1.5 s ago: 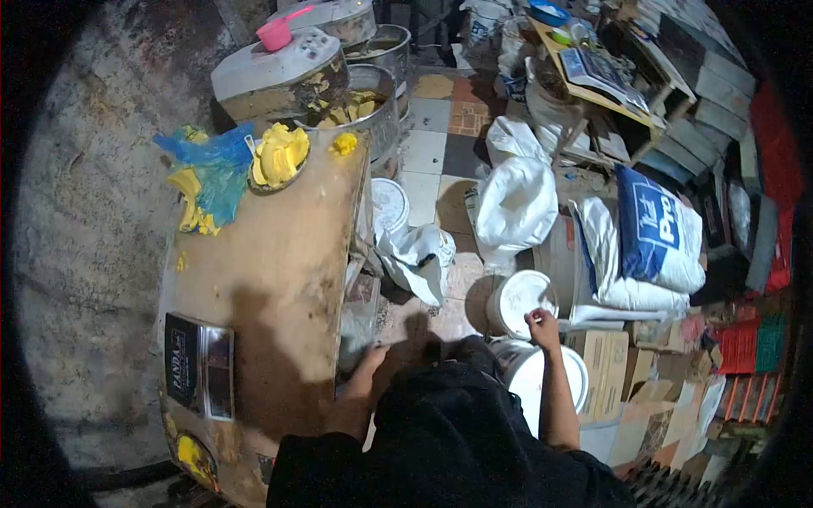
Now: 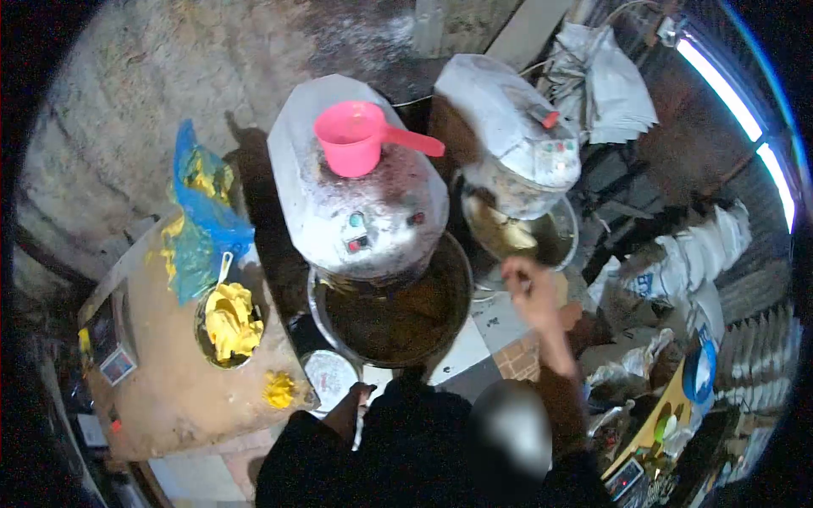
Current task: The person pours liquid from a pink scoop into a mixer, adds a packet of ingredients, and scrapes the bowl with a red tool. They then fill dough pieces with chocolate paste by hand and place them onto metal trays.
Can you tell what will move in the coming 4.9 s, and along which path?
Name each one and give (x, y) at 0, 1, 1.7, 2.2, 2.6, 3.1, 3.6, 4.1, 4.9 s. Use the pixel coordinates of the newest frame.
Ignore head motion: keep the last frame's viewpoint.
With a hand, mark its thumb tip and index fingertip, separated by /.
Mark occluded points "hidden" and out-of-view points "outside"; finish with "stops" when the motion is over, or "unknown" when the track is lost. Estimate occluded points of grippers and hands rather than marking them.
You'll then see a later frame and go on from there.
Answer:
pink plastic scoop: (353, 137) (407, 125) (554, 237) (564, 234) (558, 238) (555, 242) stops
left hand: (381, 386)/(378, 393) (471, 387)/(475, 384) (509, 373)/(508, 376) (502, 337)/(496, 338) (516, 350)/(513, 352) (518, 354)/(513, 356) (519, 356)/(516, 359) (524, 346)/(520, 350) (528, 346)/(523, 353)
right hand: (511, 275)/(509, 267) (445, 108)/(456, 133) (585, 232)/(578, 237) (588, 227)/(585, 235) (584, 235)/(578, 236) (581, 240)/(575, 239) stops

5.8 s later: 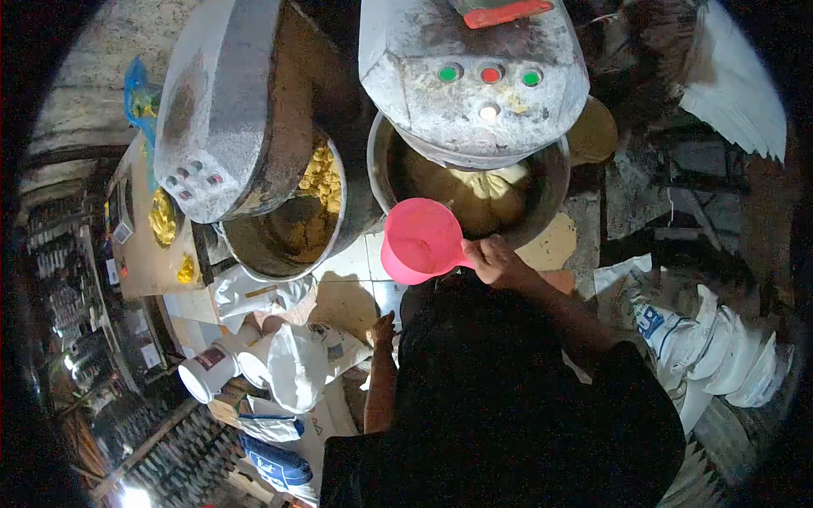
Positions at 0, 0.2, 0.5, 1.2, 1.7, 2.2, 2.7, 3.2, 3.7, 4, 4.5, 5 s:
pink plastic scoop: (422, 240) (421, 239) (419, 240) (345, 226) (145, 191) (151, 125) (156, 117) (156, 117) (156, 117) hidden hidden hidden
left hand: (391, 311)/(392, 313) (390, 313)/(391, 314) (389, 313)/(392, 314) (381, 327)/(384, 327) (394, 367)/(392, 361) (373, 390)/(376, 389) (317, 374)/(322, 374) (279, 380)/(283, 379) (275, 384)/(280, 381) (239, 388)/(241, 391) (194, 369)/(196, 372) (164, 367)/(164, 366)
right hand: (471, 253)/(461, 248) (469, 250)/(460, 243) (466, 250)/(456, 240) (386, 220)/(404, 219) (144, 168)/(171, 167) (148, 109)/(160, 111) (105, 140)/(104, 125) (118, 287)/(117, 285) (130, 354)/(129, 353) (132, 360)/(132, 360) (125, 344)/(125, 344) (111, 342)/(110, 343)

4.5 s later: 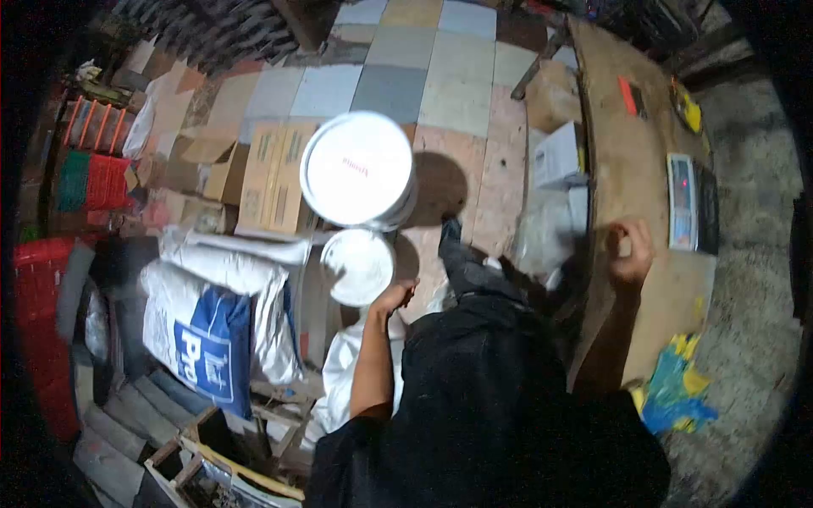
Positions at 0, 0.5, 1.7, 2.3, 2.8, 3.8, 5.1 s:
left hand: (418, 279)/(413, 293) (420, 91)/(423, 94) outside/(448, 1) outside outside unknown
right hand: (624, 226)/(624, 225) (600, 15)/(600, 10) outside outside outside unknown

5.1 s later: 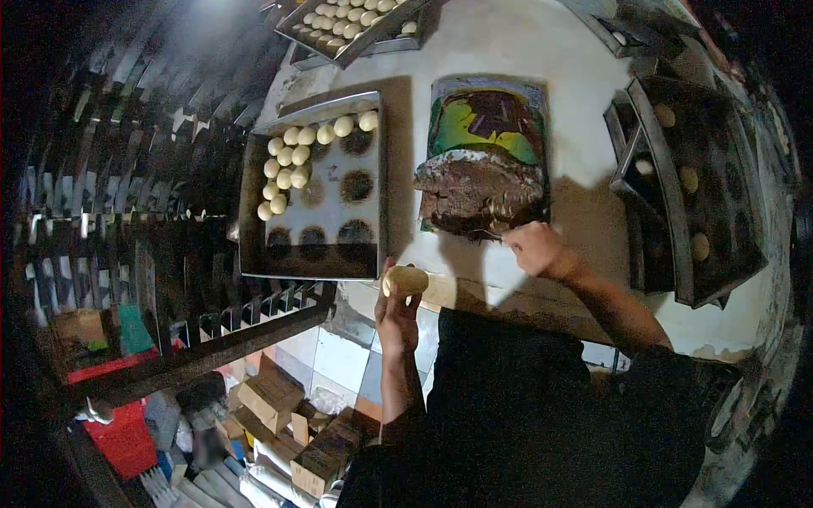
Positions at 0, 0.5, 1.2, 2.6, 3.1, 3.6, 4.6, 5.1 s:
metal filling fork: (495, 234) (518, 229) (553, 228) stops
dough ball: (405, 281) (467, 234) (375, 345) (655, 363) (732, 252) (716, 178) stops
dough ball: (300, 178) (300, 178) (300, 178) (300, 178) (300, 178) (300, 178) (533, 238) (490, 271)
left hand: (393, 285)/(394, 266) (445, 233)/(460, 221) (405, 359)/(360, 322) (690, 368)/(687, 327) (703, 306)/(705, 274) (502, 251)/(493, 234) (577, 295)/(531, 218) (540, 375)/(537, 335)
right hand: (514, 248)/(503, 241) (551, 252)/(540, 232) (391, 355)/(389, 343) (657, 359)/(660, 348) (743, 247)/(732, 238) (730, 181)/(740, 162) (569, 282)/(571, 246) (531, 351)/(522, 337)

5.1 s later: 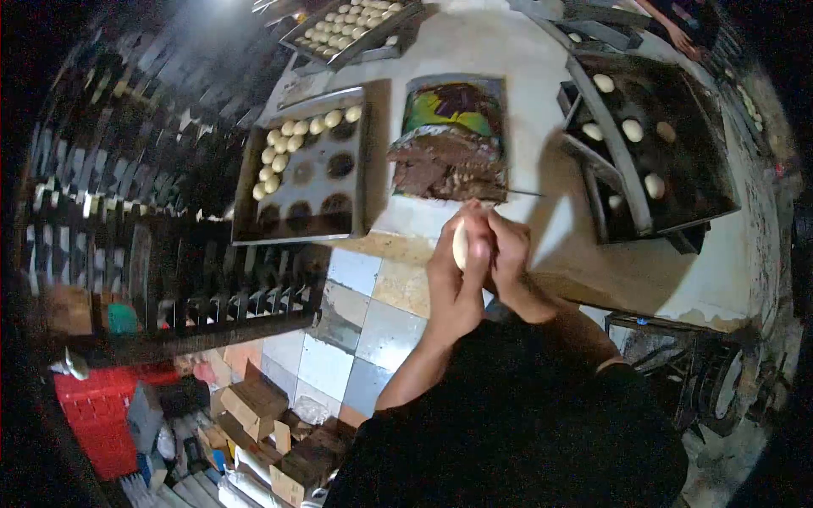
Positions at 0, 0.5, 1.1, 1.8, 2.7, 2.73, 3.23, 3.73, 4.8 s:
metal filling fork: (516, 192) (516, 192) (470, 183) (478, 192) (513, 193) stops
dough ball: (461, 245) (448, 297) (380, 249) (437, 207) (361, 329) (359, 331) (442, 306) (587, 227) (683, 177)
left hand: (479, 241)/(475, 215) (389, 298)/(411, 295) (349, 227)/(361, 216) (412, 180)/(428, 174) (335, 355)/(320, 341) (337, 356)/(319, 340) (419, 357)/(451, 334) (676, 207)/(665, 202) (290, 182)/(280, 186)
right hand: (469, 224)/(463, 221) (461, 228)/(459, 222) (483, 196)/(471, 183) (511, 205)/(500, 189) (321, 357)/(319, 336) (320, 364)/(317, 343) (454, 342)/(458, 318) (681, 222)/(671, 211) (654, 143)/(660, 126)

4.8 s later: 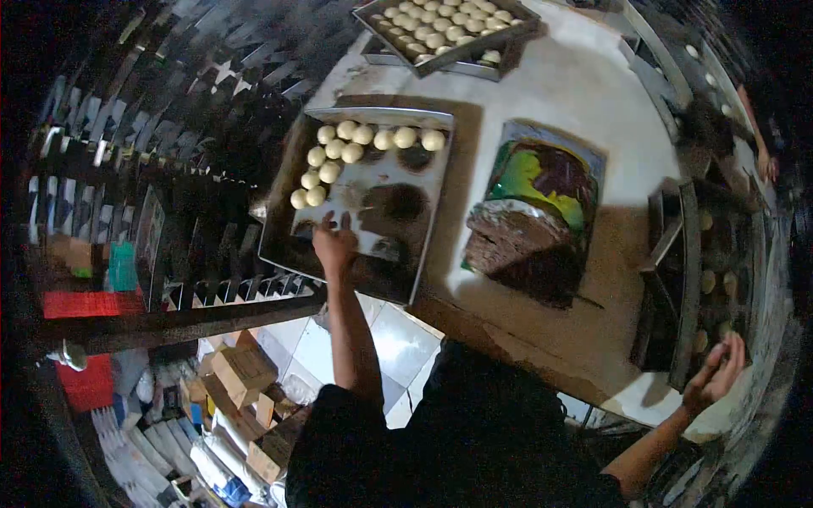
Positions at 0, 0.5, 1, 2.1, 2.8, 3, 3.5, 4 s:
metal filling fork: (581, 298) (581, 298) hidden (570, 293) (539, 295) (550, 288) (583, 294) (583, 294)
dough ball: (316, 196) (392, 218) (613, 383) (433, 355) (530, 291) (525, 284) (463, 354) (354, 476)
left hand: (344, 216)/(330, 214) (403, 236)/(386, 223) (607, 381)/(608, 353) (416, 353)/(434, 342) (516, 284)/(529, 276) (511, 279)/(522, 270) (476, 381)/(448, 340) (382, 471)/(370, 470)
right hand: (722, 350)/(735, 332) (625, 333)/(624, 309) (619, 408)/(635, 379) (581, 306)/(578, 292) (571, 320)/(563, 299) (581, 320)/(576, 298) (465, 384)/(480, 364) (367, 494)/(367, 482)

